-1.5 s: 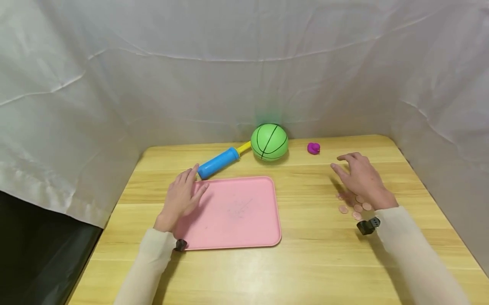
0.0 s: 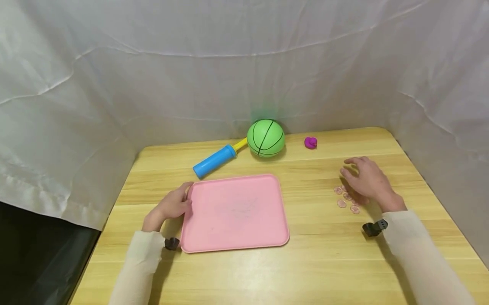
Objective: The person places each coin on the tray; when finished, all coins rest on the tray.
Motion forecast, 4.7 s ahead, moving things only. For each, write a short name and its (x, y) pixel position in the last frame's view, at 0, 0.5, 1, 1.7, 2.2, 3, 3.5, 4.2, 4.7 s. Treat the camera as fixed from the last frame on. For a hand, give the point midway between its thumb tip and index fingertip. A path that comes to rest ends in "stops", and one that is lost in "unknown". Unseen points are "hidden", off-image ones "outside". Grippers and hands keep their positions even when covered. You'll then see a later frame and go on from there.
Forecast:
pink plastic tray: (235, 213) (246, 214) (257, 211) (267, 207) (274, 203) stops
left hand: (195, 192) (202, 191) (212, 187) (224, 182) (230, 178) (229, 187) stops
right hand: (344, 166) (351, 170) (347, 173) (347, 177) (347, 175) (347, 175) (347, 176) stops

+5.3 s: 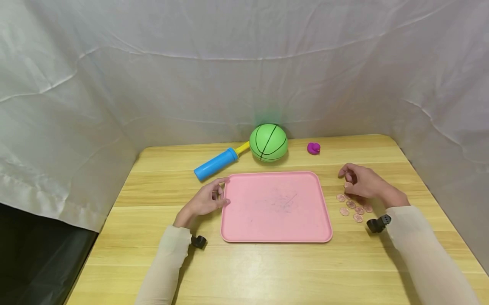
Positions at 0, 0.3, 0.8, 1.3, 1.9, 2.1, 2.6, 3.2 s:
copper coin: (348, 185) (347, 183) (330, 180) (303, 181) (278, 187) (270, 190) (257, 195) (257, 195)
right hand: (343, 183) (344, 182) (328, 179) (303, 180) (277, 187) (269, 191) (259, 191) (262, 186)

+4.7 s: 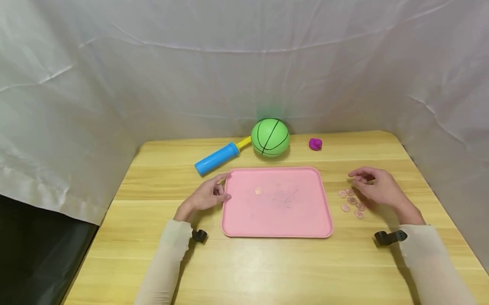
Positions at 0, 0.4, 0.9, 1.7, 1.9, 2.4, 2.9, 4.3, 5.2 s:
copper coin: (359, 190) (359, 190) (360, 189) (360, 186) (360, 187) (352, 183) (328, 182) (288, 183) (269, 190)
right hand: (352, 180) (356, 187) (357, 185) (356, 187) (357, 186) (350, 182) (328, 181) (290, 184) (273, 187)

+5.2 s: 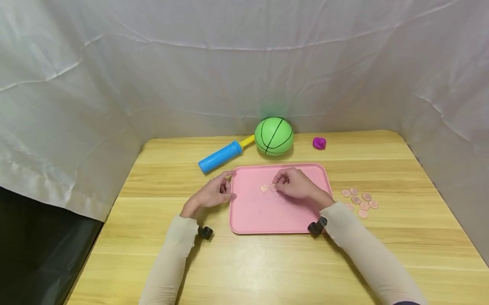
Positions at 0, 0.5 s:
right hand: (276, 186) (288, 177)

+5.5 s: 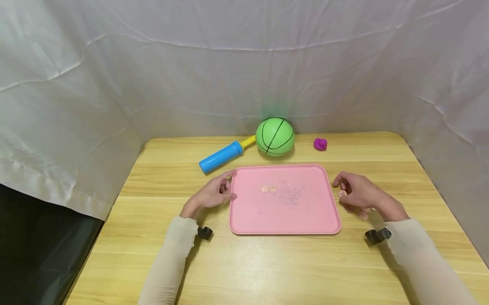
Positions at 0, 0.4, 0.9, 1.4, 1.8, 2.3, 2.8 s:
copper coin: (342, 193) (341, 193) (334, 188) (318, 181) (299, 184) (287, 186) (282, 188)
right hand: (338, 193) (341, 195) (333, 188) (318, 180) (300, 183) (289, 184) (284, 184)

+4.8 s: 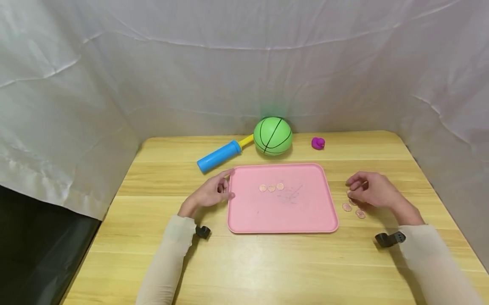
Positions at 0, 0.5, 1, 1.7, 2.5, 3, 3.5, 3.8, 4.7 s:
copper coin: (351, 194) (351, 194) (348, 193) (339, 185) (306, 183) (291, 185) stops
right hand: (349, 190) (348, 190) (346, 192) (337, 183) (308, 184) (293, 182) (291, 182) (293, 179) (318, 179)

